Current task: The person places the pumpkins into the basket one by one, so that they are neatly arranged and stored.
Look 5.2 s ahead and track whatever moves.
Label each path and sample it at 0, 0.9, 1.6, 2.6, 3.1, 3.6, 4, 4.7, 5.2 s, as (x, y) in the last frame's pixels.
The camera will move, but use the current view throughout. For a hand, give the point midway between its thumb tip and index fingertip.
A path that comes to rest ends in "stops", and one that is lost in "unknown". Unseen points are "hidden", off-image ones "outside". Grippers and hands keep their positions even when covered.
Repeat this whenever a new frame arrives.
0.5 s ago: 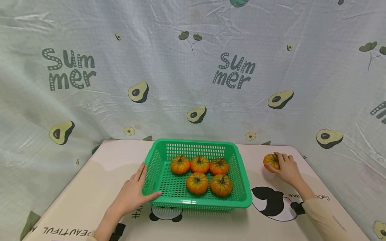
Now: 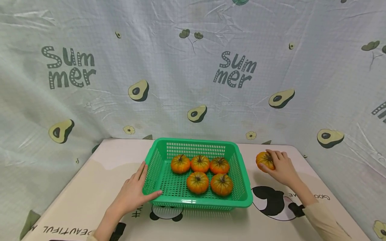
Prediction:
small orange pumpkin: (265, 161) (238, 156) (213, 147) (187, 154) (179, 165) (173, 173) (174, 177) (177, 180) (176, 181)
right hand: (260, 158) (229, 154) (203, 145) (179, 152) (170, 164) (164, 172) (165, 176) (168, 179) (169, 179)

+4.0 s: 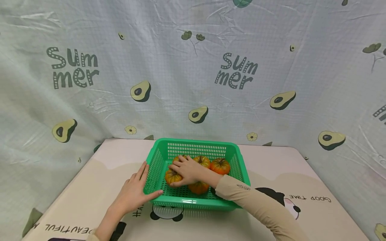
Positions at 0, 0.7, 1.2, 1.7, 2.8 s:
right hand: (166, 176) (168, 179) (169, 179) (169, 178) (190, 172)

